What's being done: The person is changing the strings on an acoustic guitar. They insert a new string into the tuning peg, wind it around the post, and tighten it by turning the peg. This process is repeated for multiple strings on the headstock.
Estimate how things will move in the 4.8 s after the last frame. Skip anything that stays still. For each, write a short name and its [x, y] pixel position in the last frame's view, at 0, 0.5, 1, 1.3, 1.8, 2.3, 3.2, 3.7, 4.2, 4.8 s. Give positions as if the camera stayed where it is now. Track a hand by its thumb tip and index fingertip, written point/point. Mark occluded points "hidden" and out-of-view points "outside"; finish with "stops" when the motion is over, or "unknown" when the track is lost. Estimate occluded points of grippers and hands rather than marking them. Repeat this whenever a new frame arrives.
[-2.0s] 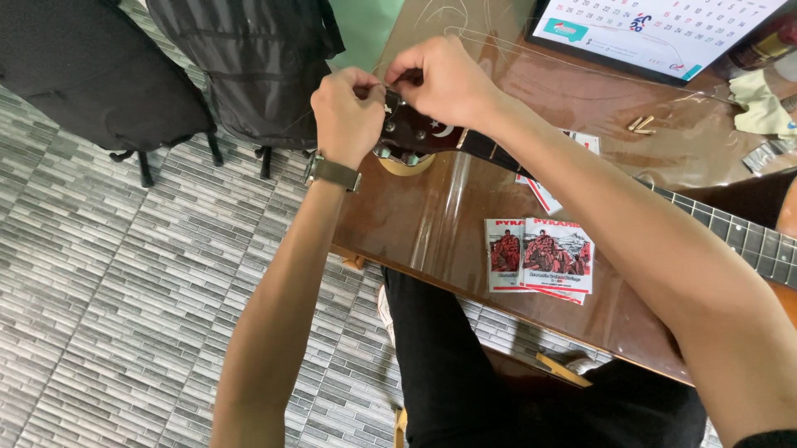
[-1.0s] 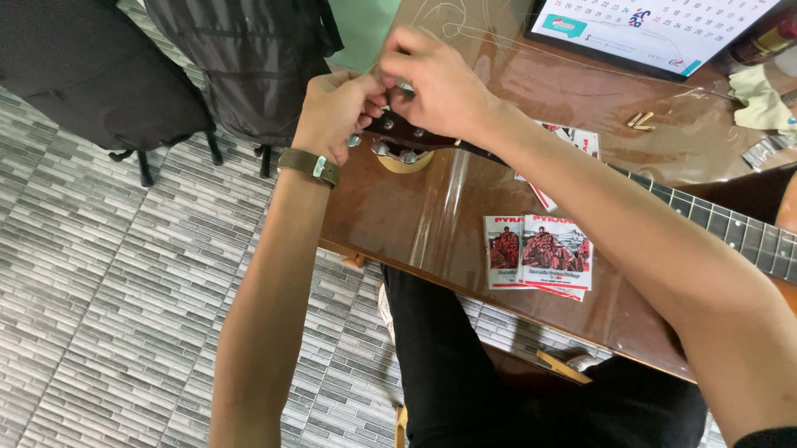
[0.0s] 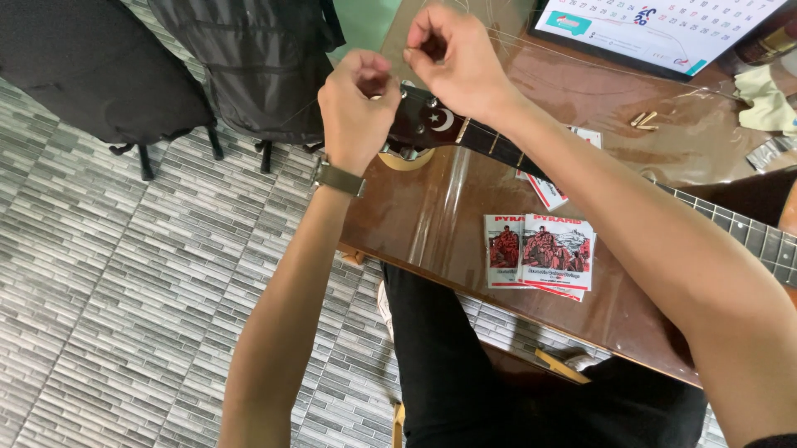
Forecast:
thin metal guitar string: [401, 65] [398, 49] [382, 58] [381, 69] [387, 76] [385, 96] [377, 80] [381, 74] [385, 78] [390, 62]
left hand: [394, 82]/[389, 72] [385, 59]/[399, 53] [371, 66]/[376, 66] [372, 71]/[373, 72] [386, 74]/[380, 74] [385, 86]/[391, 86] [371, 82]/[366, 75] [370, 93]/[373, 73] [365, 87]/[381, 62] [378, 69]/[379, 57]
right hand: [409, 53]/[413, 49] [403, 43]/[392, 50] [387, 62]/[387, 52] [392, 85]/[389, 74] [400, 76]/[392, 71] [395, 72]/[395, 81] [386, 77]/[387, 83] [395, 76]/[387, 79] [399, 67]/[391, 72] [402, 64]/[393, 65]

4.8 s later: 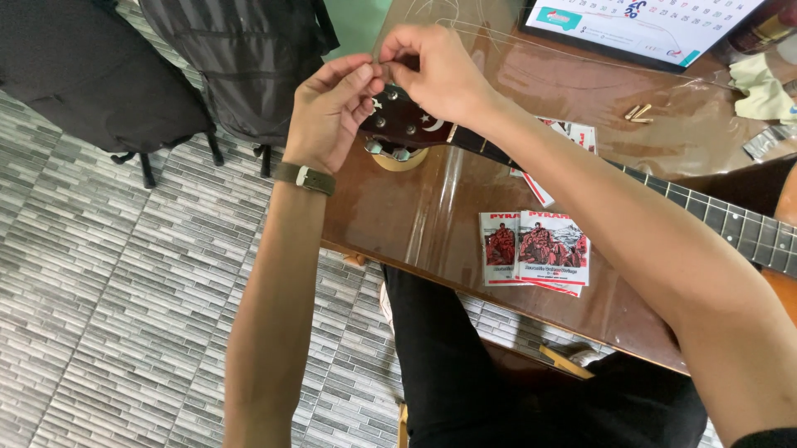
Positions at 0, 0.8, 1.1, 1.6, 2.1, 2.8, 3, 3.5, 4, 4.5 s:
thin metal guitar string: [380, 65] [372, 78] [383, 82] [389, 71] [372, 66] [362, 84] [346, 80] [326, 93] [372, 97] [382, 85]
left hand: [368, 72]/[368, 60] [371, 79]/[372, 78] [384, 94]/[390, 86] [369, 89]/[384, 73] [351, 56]/[359, 50] [310, 94]/[319, 100] [329, 100]/[328, 97] [306, 74]/[309, 68] [362, 45]/[365, 52] [346, 74]/[372, 42]
right hand: [392, 66]/[383, 68] [384, 75]/[380, 82] [397, 80]/[394, 76] [400, 60]/[388, 63] [401, 61]/[382, 45] [414, 66]/[409, 68] [378, 60]/[365, 65] [359, 122]/[341, 130] [379, 103]/[386, 99] [403, 90]/[407, 112]

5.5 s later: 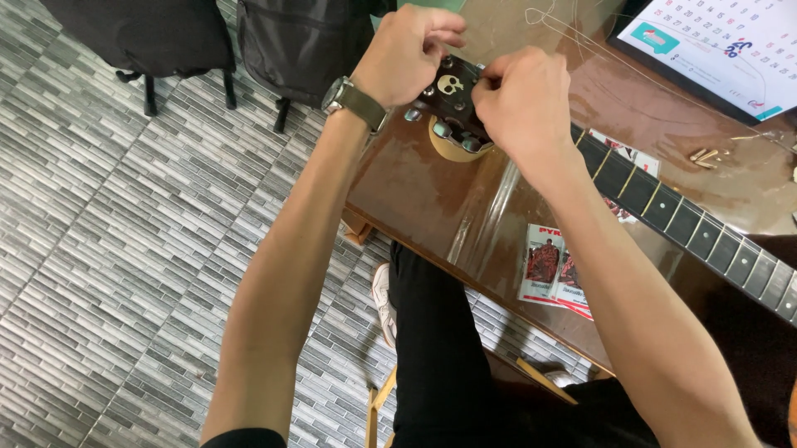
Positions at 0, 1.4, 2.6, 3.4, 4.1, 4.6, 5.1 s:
left hand: [430, 45]/[465, 27] [421, 50]/[459, 33] [429, 48]/[461, 30] [436, 52]/[461, 33] [457, 36]/[439, 41] [437, 38]/[434, 46] [446, 29]/[459, 41]
right hand: [495, 84]/[489, 99] [492, 87]/[492, 97] [493, 85]/[495, 96] [475, 79]/[471, 84] [490, 71]/[481, 75] stops

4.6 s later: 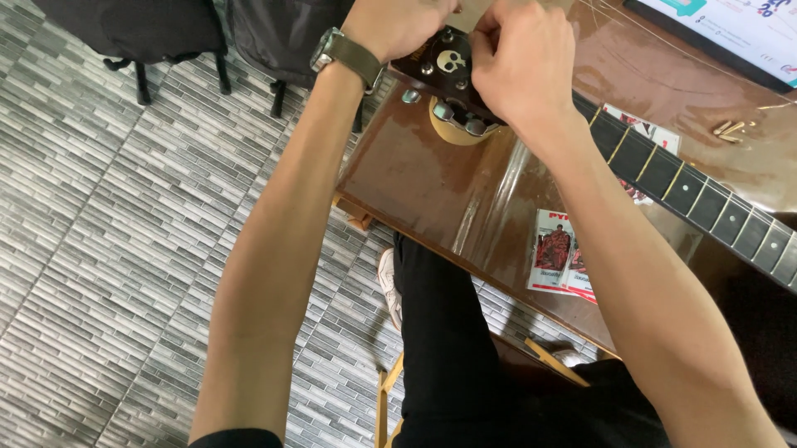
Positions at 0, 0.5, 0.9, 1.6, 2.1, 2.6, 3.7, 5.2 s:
thin metal guitar string: [463, 32] [460, 31] [449, 28] [442, 29] [446, 21] [437, 27] [447, 17] [472, 27]
left hand: [433, 8]/[429, 17] outside/[456, 11] [421, 25]/[441, 8] [417, 41]/[426, 29] outside/[444, 1] [430, 30]/[436, 27] [428, 26]/[433, 31] [433, 21]/[439, 30]
right hand: [490, 43]/[482, 48] [491, 44]/[479, 50] [471, 37]/[468, 39] [462, 34]/[456, 37] [456, 36]/[464, 34] [441, 42]/[454, 40] [457, 9]/[448, 10] [499, 4]/[504, 10]

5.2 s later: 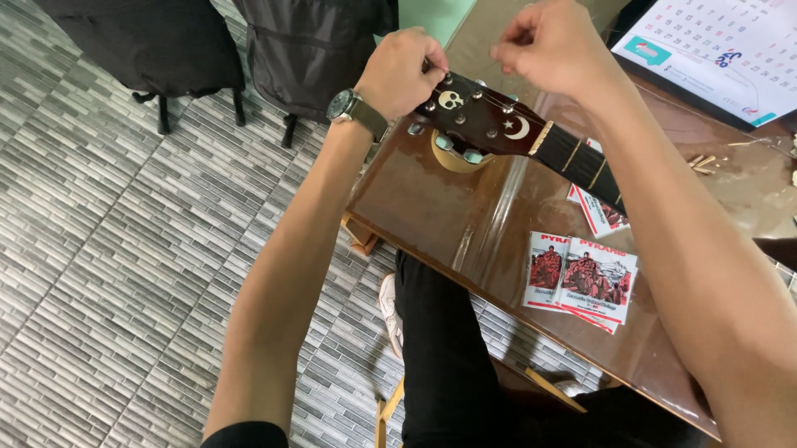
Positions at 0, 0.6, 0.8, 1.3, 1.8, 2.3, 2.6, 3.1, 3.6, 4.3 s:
thin metal guitar string: [471, 72] [456, 77] [454, 76] [440, 66] [435, 54] [424, 78] [429, 101] [422, 92] [415, 101] [418, 104]
left hand: [437, 67]/[442, 75] [434, 69]/[436, 75] [422, 68]/[444, 72] [405, 69]/[413, 73] [397, 36]/[399, 35] [401, 92]/[385, 121] [382, 112]/[395, 123] [409, 105]/[389, 115] [401, 117]/[409, 144] [404, 113]/[407, 142]
right hand: [493, 55]/[497, 59] [487, 95]/[487, 106] [474, 90]/[471, 97] [464, 81]/[449, 57] [470, 37]/[464, 42] [468, 49]/[449, 49] [451, 68]/[444, 69] [455, 85]/[442, 76] [451, 77]/[440, 71] [444, 71]/[441, 67]

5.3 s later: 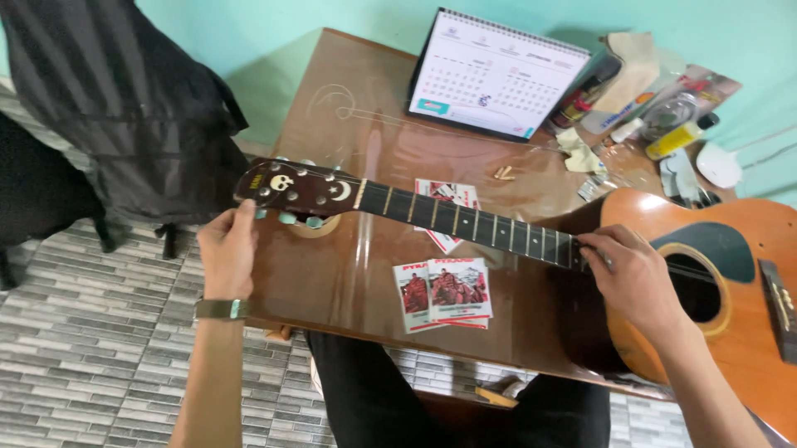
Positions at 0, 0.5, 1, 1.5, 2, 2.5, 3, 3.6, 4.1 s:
thin metal guitar string: [361, 184] [370, 183] [358, 184] [357, 184] [358, 184] [247, 195] [253, 201] [228, 193] [239, 197]
left hand: [249, 201]/[237, 239] [247, 197]/[238, 235] [244, 201]/[254, 218] [239, 201]/[252, 222] [238, 206]/[246, 227] [238, 214]/[244, 235] [240, 216]/[249, 235] [206, 204]/[227, 210] [212, 187]/[207, 198]
right hand: [588, 248]/[582, 235] [636, 256]/[631, 253] [451, 226]/[445, 220] [373, 193]/[365, 191] [388, 195]/[376, 193] [374, 172]/[358, 168] [276, 152]/[271, 153] [269, 163]/[270, 162] [270, 163]/[272, 157]

